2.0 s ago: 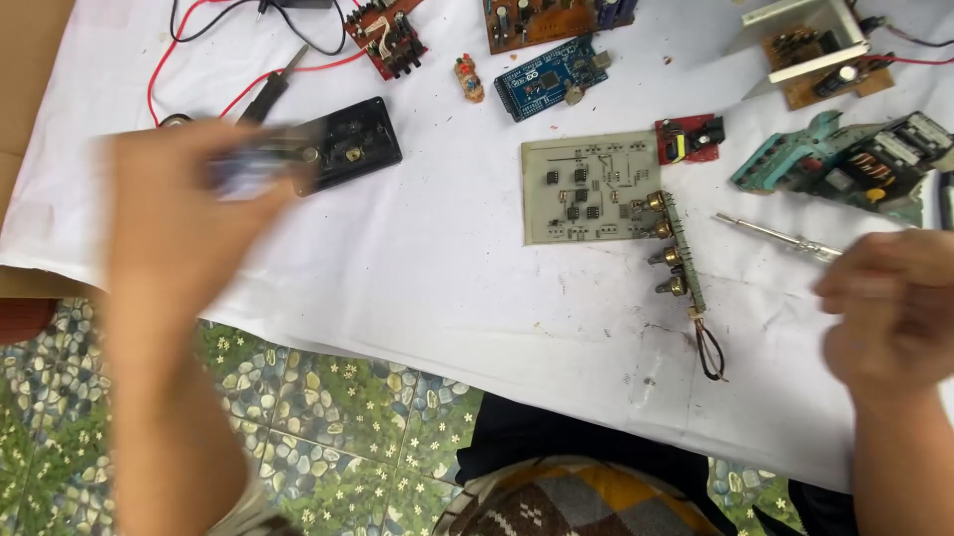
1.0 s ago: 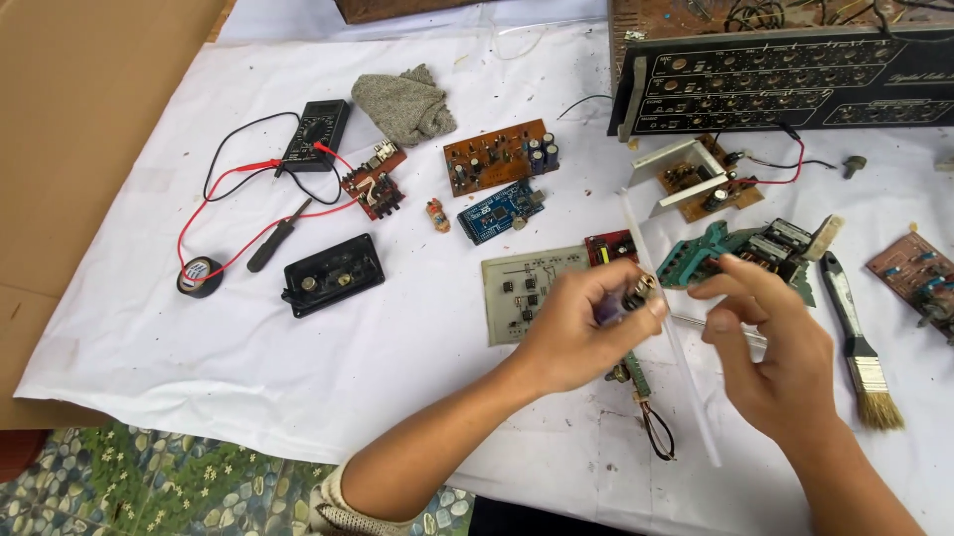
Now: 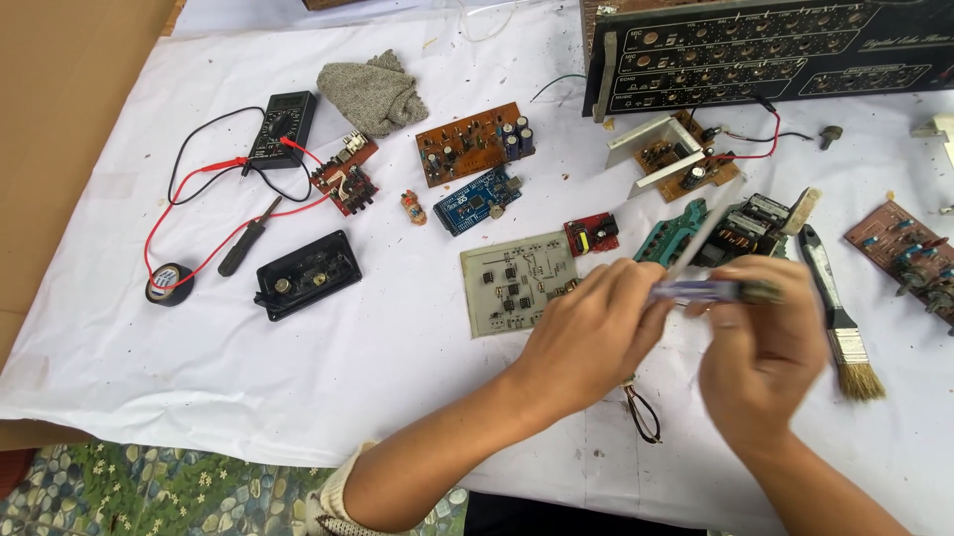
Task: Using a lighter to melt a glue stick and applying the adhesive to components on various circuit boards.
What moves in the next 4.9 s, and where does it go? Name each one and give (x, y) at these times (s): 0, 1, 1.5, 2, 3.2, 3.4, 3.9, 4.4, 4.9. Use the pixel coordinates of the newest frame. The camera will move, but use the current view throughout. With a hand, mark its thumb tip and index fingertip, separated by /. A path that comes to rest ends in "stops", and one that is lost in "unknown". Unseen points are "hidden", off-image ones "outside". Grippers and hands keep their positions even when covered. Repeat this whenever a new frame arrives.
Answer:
translucent purple lighter: (713, 292) (786, 291) (780, 290) (779, 281) (781, 286) (772, 266) (781, 273) (768, 272) (774, 277)
translucent glue stick: (698, 246) (660, 240) (664, 249) (665, 249) (657, 227) (672, 234) stops
left hand: (661, 296)/(654, 281) (615, 246)/(638, 236) (619, 252)/(640, 246) (619, 249)/(640, 246) (610, 247)/(630, 230) (619, 245)/(642, 230) (624, 246)/(648, 228) stops
right hand: (718, 306)/(726, 275) (818, 245)/(772, 313) (792, 242)/(773, 306) (795, 238)/(762, 303) (819, 235)/(760, 300) (807, 228)/(758, 286) (818, 245)/(764, 290) (807, 242)/(749, 288) (836, 239)/(754, 295)

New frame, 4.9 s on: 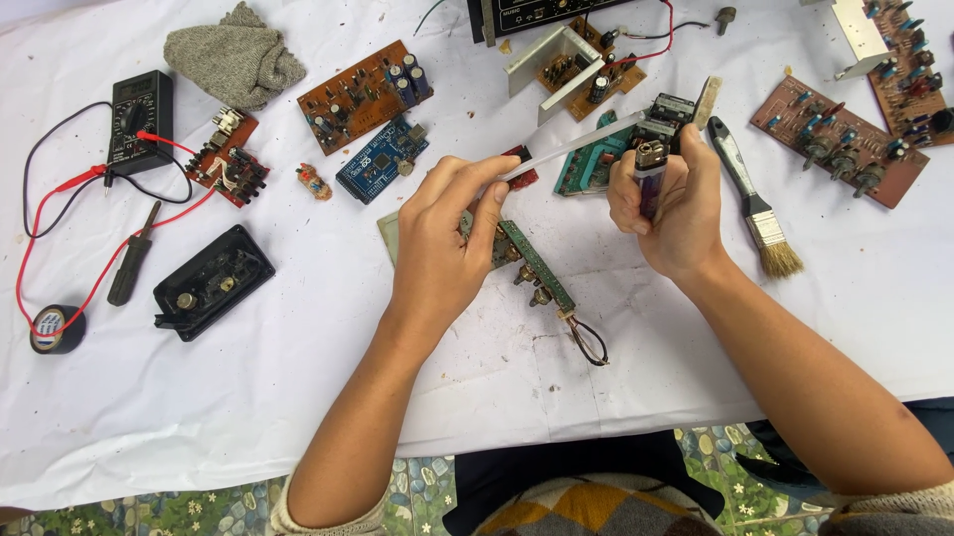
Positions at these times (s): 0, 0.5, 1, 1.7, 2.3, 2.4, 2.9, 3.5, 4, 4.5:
translucent purple lighter: (650, 176) (653, 183) (653, 180) (653, 183) (649, 186) (650, 186) (665, 181) (750, 164) (851, 153) outside
translucent glue stick: (544, 156) (541, 156) (537, 155) (539, 155) (543, 159) (544, 157) (544, 159) (601, 163) (689, 146) (806, 114)
left hand: (497, 179)/(519, 157) (496, 177)/(514, 154) (494, 176)/(513, 155) (494, 178)/(513, 155) (496, 181)/(518, 160) (495, 181)/(517, 160) (497, 180)/(519, 160) (547, 189)/(579, 165) (638, 166)/(658, 148) (744, 126)/(772, 116)
right hand: (693, 123)/(638, 198) (668, 135)/(642, 203) (673, 139)/(645, 201) (673, 142)/(644, 203) (670, 145)/(640, 204) (671, 143)/(640, 204) (687, 137)/(655, 201) (780, 120)/(735, 187) (895, 112)/(832, 165) outside/(949, 190)

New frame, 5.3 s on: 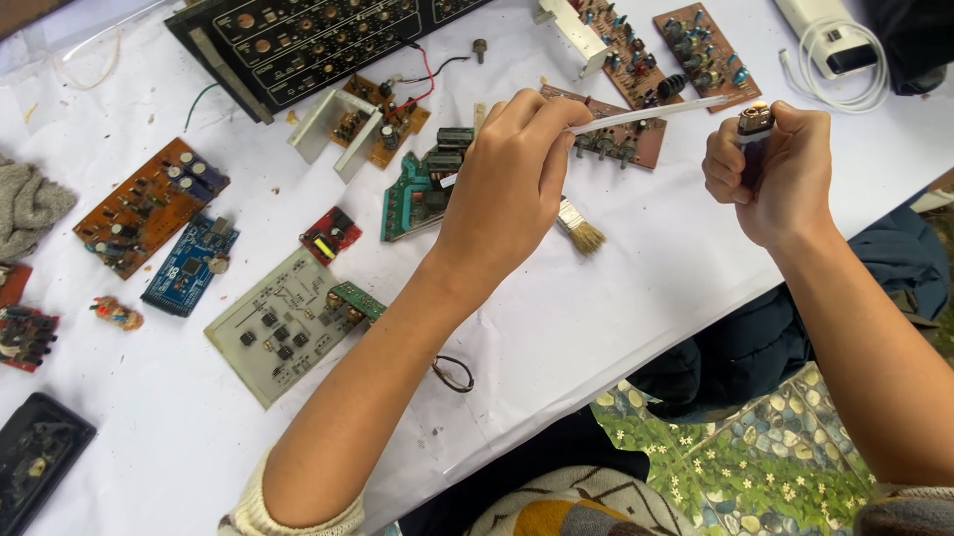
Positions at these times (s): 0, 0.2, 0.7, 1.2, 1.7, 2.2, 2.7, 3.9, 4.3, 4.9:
translucent purple lighter: (754, 141) (800, 139) (922, 157) outside outside outside outside (942, 174) stops
translucent glue stick: (596, 125) (640, 117) (754, 110) (816, 99) (823, 101) (837, 99) (858, 80) (826, 93) stops
left hand: (566, 138)/(589, 121) (605, 129)/(629, 115) (708, 119)/(744, 107) (775, 105)/(799, 92) (780, 105)/(802, 95) (796, 100)/(819, 90) (819, 79)/(843, 72) (797, 86)/(807, 86) stops
right hand: (779, 100)/(741, 163) (826, 98)/(779, 162) (951, 121)/(887, 184) outside/(926, 186) outside/(925, 188) outside/(918, 187) outside/(919, 194) outside/(915, 191) outside/(911, 196) outside/(912, 190)

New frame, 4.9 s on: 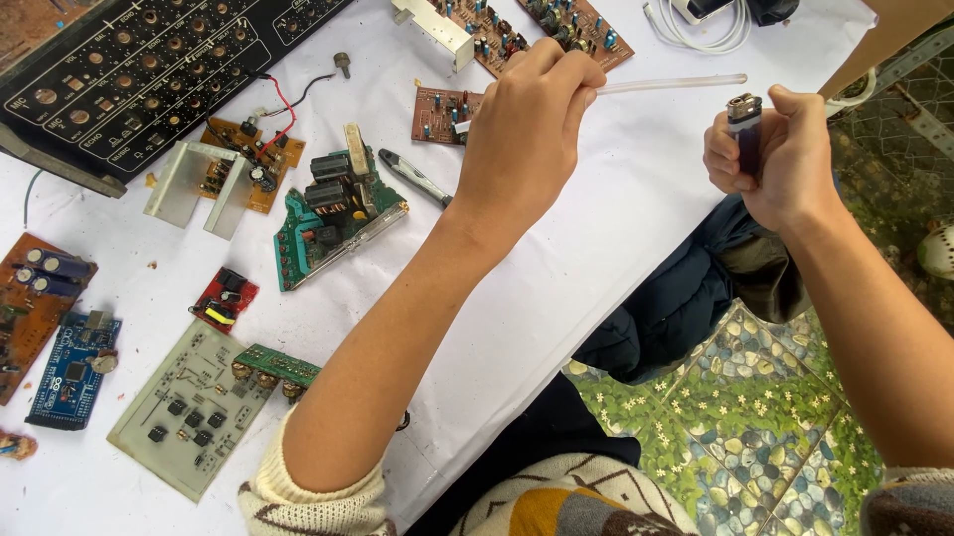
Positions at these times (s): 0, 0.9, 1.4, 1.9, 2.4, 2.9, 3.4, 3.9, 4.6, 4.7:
translucent purple lighter: (745, 131) (402, 268) (301, 351) (226, 396) stops
translucent glue stick: (614, 88) (178, 317) (110, 486) (140, 515) (165, 515) (165, 517) (152, 511) (108, 521) outside (69, 518)
left hand: (589, 87)/(596, 86) (143, 348)/(149, 337) (75, 525)/(88, 503) outside/(115, 531) outside/(146, 525) outside/(144, 522) outside/(129, 519) (116, 522)/(119, 514) (120, 489)/(132, 497) (161, 469)/(156, 472)
right hand: (775, 87)/(736, 148) (471, 255)/(452, 242) (365, 325)/(350, 305) (339, 400)/(326, 387) (361, 406)/(365, 408) (367, 408)/(370, 412) (364, 407)/(373, 412) (370, 397)/(377, 398) (205, 475)/(193, 475) (219, 462)/(197, 469)

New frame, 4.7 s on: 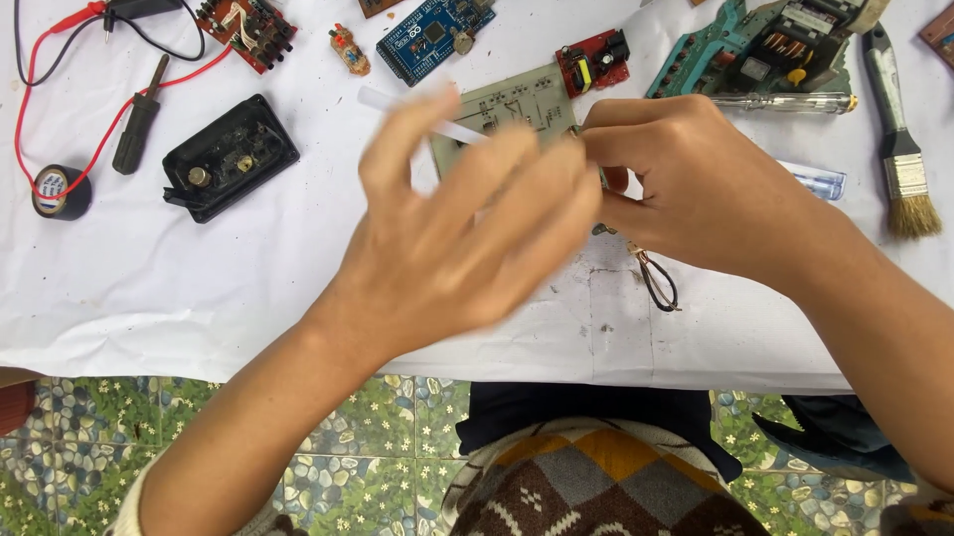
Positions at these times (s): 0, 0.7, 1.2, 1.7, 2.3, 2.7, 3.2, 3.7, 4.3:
translucent glue stick: (462, 134) (518, 112) (563, 112) (610, 164) (561, 233) (747, 109) (763, 85) (778, 106) (763, 167)
narrow circuit board with potentiometers and wire loop: (607, 201) (599, 196) (598, 196) (593, 180) (587, 172) (599, 184) (601, 180) (585, 178) (589, 172)
left hand: (575, 165)/(593, 170) (589, 237)/(575, 229) (586, 237)/(575, 236) (585, 236)/(576, 237) (589, 229)/(575, 227) (595, 226)/(581, 223) (592, 226)/(580, 222) (557, 220)/(549, 216) (562, 227)/(559, 224)
right hand: (599, 197)/(578, 187) (587, 188)/(584, 174) (598, 177)/(604, 170) (617, 199)/(633, 194) (616, 217)/(617, 206) (675, 147)/(703, 112) (789, 78)/(782, 66) (771, 101)/(757, 95) (722, 173)/(707, 163)

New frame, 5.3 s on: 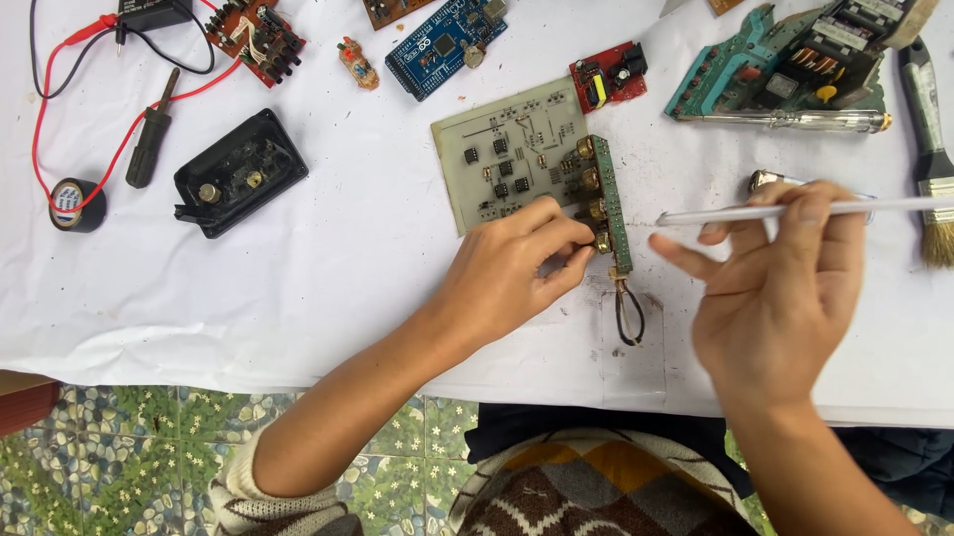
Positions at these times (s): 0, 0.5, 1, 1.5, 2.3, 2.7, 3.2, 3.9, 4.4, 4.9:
translucent glue stick: (805, 210) (788, 207) (825, 171) (790, 165) (734, 139) (679, 136) (740, 174) (749, 174) (750, 198) (709, 160)
narrow circuit board with potentiometers and wire loop: (607, 205) (608, 205) (594, 202) (563, 206) (563, 205) stops
left hand: (577, 254)/(581, 241) (582, 250)/(586, 242) (562, 243)/(567, 230) (543, 251)/(553, 238) (536, 254)/(546, 236) (538, 254)/(547, 233) (539, 253)/(546, 234) (533, 246)/(537, 228) stops
right hand: (810, 208)/(796, 199) (795, 203)/(799, 188) (880, 151)/(871, 146) (773, 155)/(779, 148) (629, 190)/(648, 183) (607, 212)/(620, 190) (615, 214)/(623, 213) (622, 215)/(640, 202) (623, 217)/(646, 214) (594, 220)/(609, 214)

